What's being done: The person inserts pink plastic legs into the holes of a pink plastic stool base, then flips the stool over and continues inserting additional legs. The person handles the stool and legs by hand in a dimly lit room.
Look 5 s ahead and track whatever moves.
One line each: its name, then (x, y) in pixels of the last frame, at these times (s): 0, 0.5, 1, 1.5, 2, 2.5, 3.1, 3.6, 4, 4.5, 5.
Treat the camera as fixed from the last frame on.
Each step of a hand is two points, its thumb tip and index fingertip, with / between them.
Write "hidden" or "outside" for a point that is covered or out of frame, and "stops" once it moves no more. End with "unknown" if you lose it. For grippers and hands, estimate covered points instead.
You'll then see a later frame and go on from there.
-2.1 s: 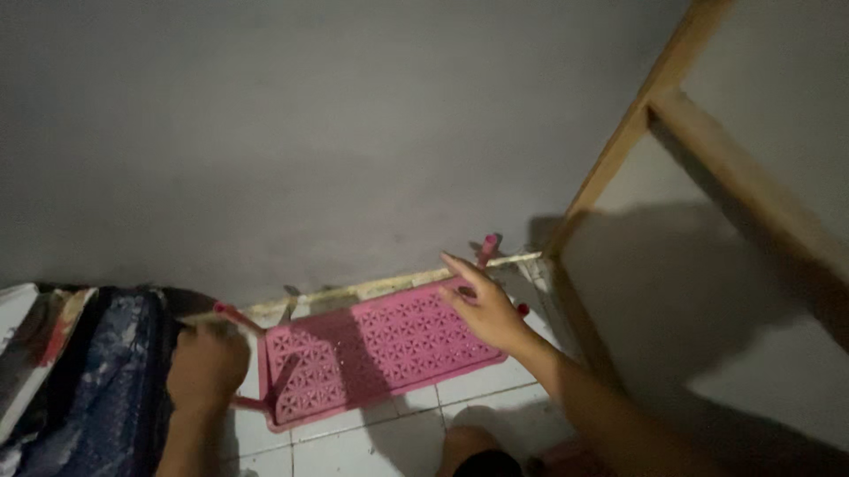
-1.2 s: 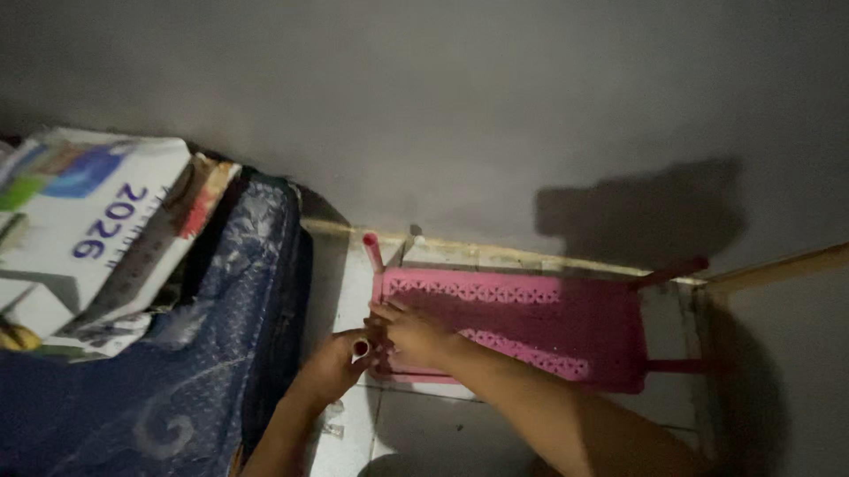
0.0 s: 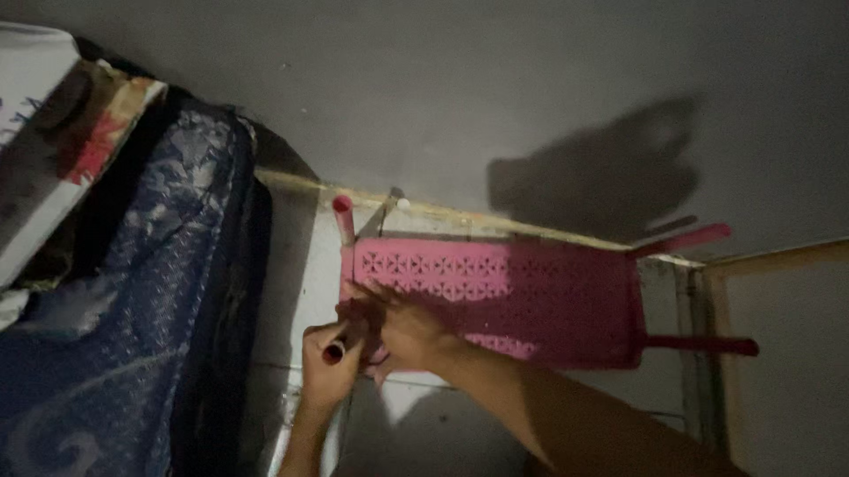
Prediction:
pink plastic leg with faded end: (342, 350) (334, 356) (336, 353) (328, 348) (330, 344) (324, 335) (321, 334) (323, 335) (319, 328) (314, 337) (290, 334)
left hand: (357, 330)/(353, 340) (346, 314)/(353, 334) (350, 317)/(348, 341) (351, 320)/(344, 330) (355, 325)/(346, 341) (351, 327)/(342, 338) (348, 315)/(341, 323) (347, 310)/(343, 324) (343, 325)/(337, 329) (343, 320)/(339, 328) (322, 340)/(325, 342)
right hand: (378, 386)/(344, 311) (367, 378)/(341, 310) (368, 375)/(338, 313) (367, 379)/(336, 320) (368, 382)/(337, 309) (362, 377)/(346, 326) (354, 370)/(337, 305) (352, 366)/(333, 300) (360, 373)/(332, 302) (360, 374)/(331, 303) (356, 382)/(335, 312)

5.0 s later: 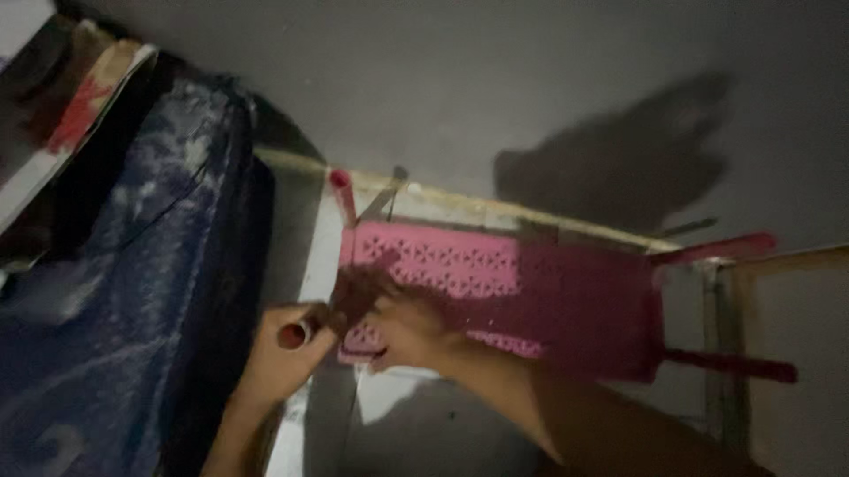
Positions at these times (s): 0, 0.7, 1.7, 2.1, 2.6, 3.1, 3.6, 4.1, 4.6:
pink plastic leg with faded end: (304, 333) (42, 392) (22, 381) stops
pink plastic leg: (344, 197) (344, 197) (344, 197) (344, 197) (342, 198) (341, 206) (332, 191) (325, 194) (323, 197)
left hand: (338, 339)/(341, 340) (55, 387)/(71, 397) (255, 393)/(249, 389) (331, 283)/(302, 268) (366, 194)/(368, 188) (363, 200)/(352, 205) (358, 194)/(344, 193) (359, 201)/(341, 202) (351, 190)/(347, 196)
right hand: (374, 381)/(349, 309) (353, 385)/(347, 307) (350, 407)/(335, 332) (378, 367)/(376, 313) (368, 327)/(356, 244) (359, 329)/(352, 249) (366, 318)/(350, 244) (356, 324)/(345, 244) (364, 321)/(347, 253)

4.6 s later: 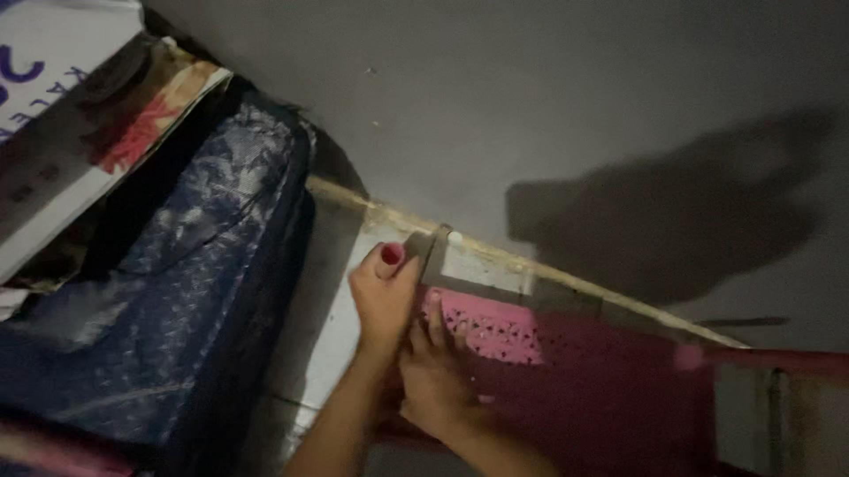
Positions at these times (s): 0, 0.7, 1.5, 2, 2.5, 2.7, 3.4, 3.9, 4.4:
pink plastic leg: (389, 264) (393, 252) (397, 260) (394, 252) (277, 218) (52, 366) outside outside hidden
left hand: (413, 256)/(408, 261) (415, 256)/(400, 270) (424, 261)/(408, 268) (420, 260)/(395, 258) (331, 250)/(328, 258) (140, 376)/(160, 351) outside outside/(527, 463) outside
right hand: (399, 399)/(392, 318) (389, 409)/(394, 312) (394, 407)/(394, 317) (383, 409)/(393, 320) (397, 415)/(406, 338) (373, 422)/(388, 346) outside outside/(622, 460) outside

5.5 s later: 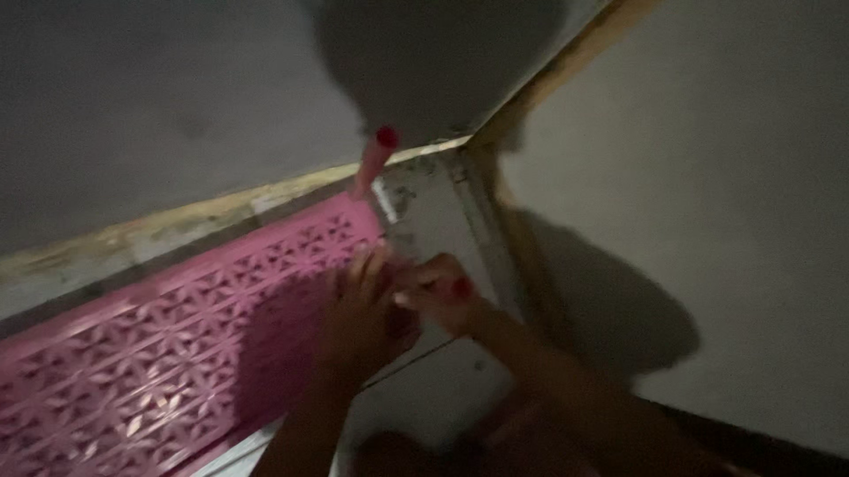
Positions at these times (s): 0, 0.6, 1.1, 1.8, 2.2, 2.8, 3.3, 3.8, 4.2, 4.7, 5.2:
pink plastic leg: (442, 288) (446, 299) (448, 304) (451, 291) (465, 279) (456, 282) (485, 275) (467, 274) (461, 267) (532, 243) (430, 234)
left hand: (415, 328)/(397, 271) (414, 329)/(395, 269) (413, 332)/(399, 264) (410, 335)/(395, 260) (409, 332)/(396, 258) (409, 326)/(397, 251) (414, 317)/(402, 250) (410, 327)/(402, 257) (422, 330)/(410, 252) (424, 335)/(417, 255) (393, 319)/(370, 271)
right hand: (400, 290)/(416, 304) (408, 279)/(407, 296) (418, 271)/(411, 293) (408, 275)/(408, 285) (421, 252)/(424, 281) (405, 263)/(411, 282) (429, 260)/(438, 278) (441, 262)/(442, 277) (416, 261)/(427, 276) (474, 237)/(479, 255) (362, 251)/(398, 280)

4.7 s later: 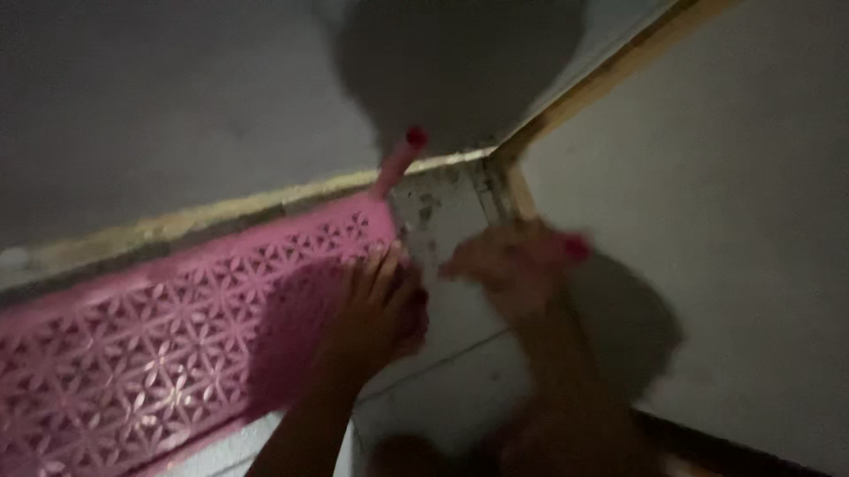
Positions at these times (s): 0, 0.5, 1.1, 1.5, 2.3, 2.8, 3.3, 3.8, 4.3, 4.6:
pink plastic leg: (528, 254) (419, 239) hidden hidden hidden hidden hidden hidden hidden hidden
pink plastic leg: (399, 163) (399, 163) (399, 163) (399, 163) (399, 163) (399, 163) (414, 156) (428, 161) (435, 139) (431, 143)
left hand: (421, 348)/(415, 267) (383, 324)/(361, 275) unknown
right hand: (470, 248)/(474, 266) (352, 252)/(387, 283) unknown

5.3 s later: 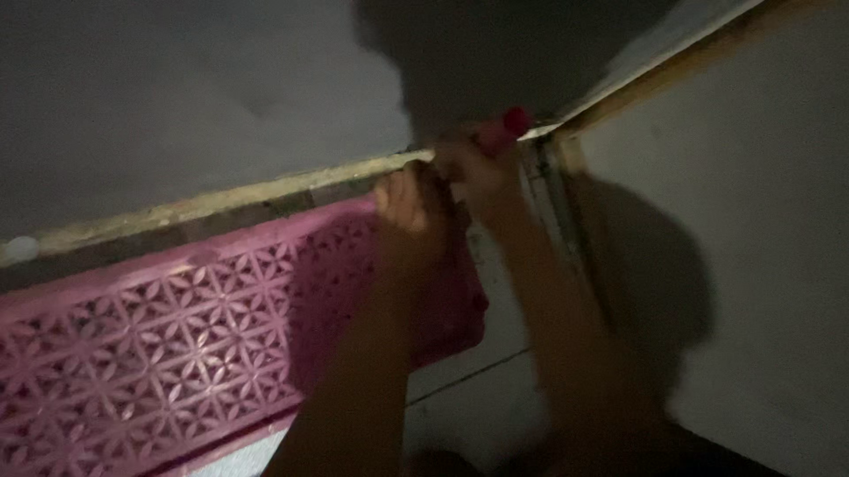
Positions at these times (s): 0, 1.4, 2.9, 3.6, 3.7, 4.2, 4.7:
pink plastic leg: (487, 142) (492, 135) (575, 77) (433, 343) (368, 370) hidden hidden
left hand: (446, 194)/(434, 183) (436, 181)/(425, 176) (454, 190)/(429, 163) (376, 397)/(352, 347) (325, 465)/(298, 405) unknown
right hand: (440, 139)/(452, 157) (455, 126)/(467, 155) (438, 131)/(460, 144) (398, 375)/(369, 339) (346, 458)/(272, 423) unknown

